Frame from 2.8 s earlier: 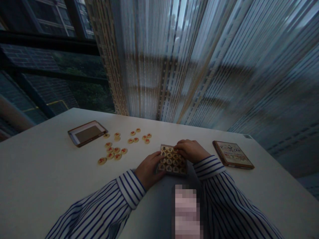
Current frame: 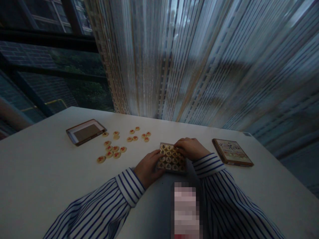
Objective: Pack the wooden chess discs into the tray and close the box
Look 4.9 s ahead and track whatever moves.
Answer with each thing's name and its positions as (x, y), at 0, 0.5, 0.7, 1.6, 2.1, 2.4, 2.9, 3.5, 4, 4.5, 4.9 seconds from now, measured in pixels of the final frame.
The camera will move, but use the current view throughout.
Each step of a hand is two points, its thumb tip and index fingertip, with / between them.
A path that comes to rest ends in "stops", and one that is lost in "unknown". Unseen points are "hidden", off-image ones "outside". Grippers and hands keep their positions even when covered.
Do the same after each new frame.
left hand: (161, 170)/(165, 155) (161, 170)/(164, 155) (161, 170)/(164, 155) (162, 169)/(164, 154) (157, 157)/(158, 158) (156, 155)/(157, 154) (151, 155)/(152, 156) (121, 159)/(123, 160) (98, 147)/(100, 145) (93, 142)/(94, 136) (91, 144)/(92, 137)
right hand: (178, 150)/(174, 148) (183, 146)/(181, 144) (184, 146)/(182, 146) (183, 143)/(182, 145) (181, 140)/(181, 142) (180, 137)/(181, 141) (177, 137)/(176, 139) (160, 141)/(157, 139) (142, 142)/(143, 140) (128, 139)/(131, 139) (116, 138)/(119, 136)

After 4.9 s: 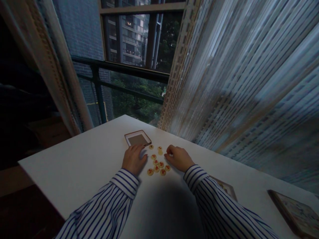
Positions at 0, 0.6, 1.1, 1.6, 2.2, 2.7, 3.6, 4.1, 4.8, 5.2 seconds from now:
wooden chess disc with black character: (151, 147) (151, 147) (152, 147) (150, 146) (152, 151) (163, 164) (208, 185) (225, 191) (223, 189) (220, 185)
left hand: (145, 154)/(146, 148) (143, 154)/(144, 146) (138, 150)/(141, 145) (145, 146)/(148, 144) (150, 148)/(152, 149) (162, 163)/(163, 164) (215, 188)/(211, 184) (238, 195)/(231, 190) (233, 191)/(226, 187) (228, 186)/(221, 183)
right hand: (166, 155)/(167, 153) (152, 148)/(154, 143) (152, 147)/(153, 143) (150, 150)/(149, 145) (151, 154)/(151, 149) (161, 171)/(163, 164) (210, 191)/(210, 185) (230, 193)/(227, 191) (232, 193)/(223, 187) (224, 193)/(219, 181)

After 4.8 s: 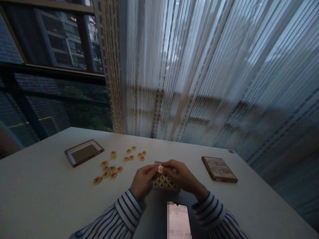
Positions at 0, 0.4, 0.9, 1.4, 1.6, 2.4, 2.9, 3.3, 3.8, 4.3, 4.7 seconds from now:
wooden chess disc with black character: (160, 169) (159, 167) (169, 160) (173, 163) (174, 164) (175, 166) stops
left hand: (161, 168)/(162, 167) (159, 165)/(160, 165) (158, 175)/(154, 162) unknown
right hand: (163, 169)/(159, 168) (159, 172)/(158, 164) (169, 164)/(168, 158) (174, 165)/(173, 162) (175, 167)/(173, 164) (175, 169)/(174, 166) stops

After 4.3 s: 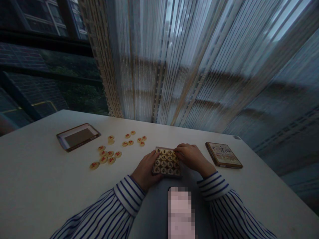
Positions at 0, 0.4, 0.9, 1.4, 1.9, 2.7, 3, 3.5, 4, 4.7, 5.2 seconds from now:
left hand: (160, 176)/(161, 153) (160, 176)/(161, 153) (160, 176)/(161, 153) (159, 176)/(161, 153) (157, 177)/(159, 151) (152, 174)/(154, 154) (153, 173)/(154, 153) (153, 174)/(153, 153) (151, 166)/(153, 163) (151, 168)/(151, 169) (147, 170)/(147, 172)
right hand: (176, 153)/(174, 153) (177, 153)/(174, 152) (177, 153)/(174, 153) (180, 150)/(178, 146) (182, 167)/(180, 156) (182, 176)/(178, 163) (182, 176)/(177, 163) (181, 174)/(178, 163) (183, 171)/(180, 168) (180, 173)/(179, 171) (178, 170)/(177, 170)

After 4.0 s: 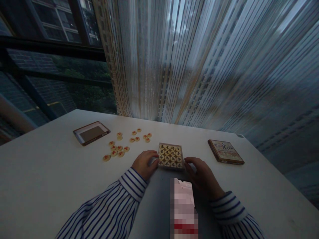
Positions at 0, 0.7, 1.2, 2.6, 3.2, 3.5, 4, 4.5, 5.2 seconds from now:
wooden chess disc with red character: (126, 149) (126, 149) (126, 149) hidden hidden (130, 143) (133, 146) (140, 150) (146, 153)
left hand: (157, 159)/(158, 156) (157, 161)/(157, 162) (153, 162)/(153, 163) (128, 151)/(129, 142) (127, 151)/(129, 144) (129, 148)/(130, 142) (135, 148)/(134, 140) (142, 153)/(142, 145) (150, 156)/(148, 148)
right hand: (186, 164)/(184, 162) (183, 165)/(182, 164) (182, 162)/(181, 162) (160, 154)/(159, 156) (159, 157)/(157, 158) (158, 158)/(157, 158) (158, 157)/(157, 156) (161, 154)/(160, 154) (167, 150)/(166, 148)

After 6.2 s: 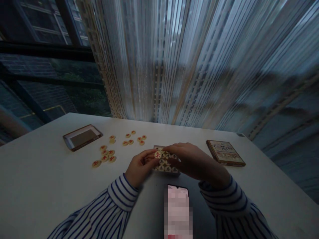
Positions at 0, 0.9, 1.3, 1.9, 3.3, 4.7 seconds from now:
wooden chess disc with red character: (158, 155) (163, 161) (166, 164) (172, 169) (178, 169) (176, 168)
left hand: (161, 160)/(159, 152) (164, 166)/(164, 159) (165, 169)/(166, 162) (163, 167)/(164, 163) (158, 170)/(157, 156) (158, 171)/(158, 157)
right hand: (169, 160)/(163, 154) (166, 167)/(163, 161) (168, 172)/(166, 164) (173, 172)/(171, 166) (179, 169)/(177, 166) (176, 170)/(173, 165)

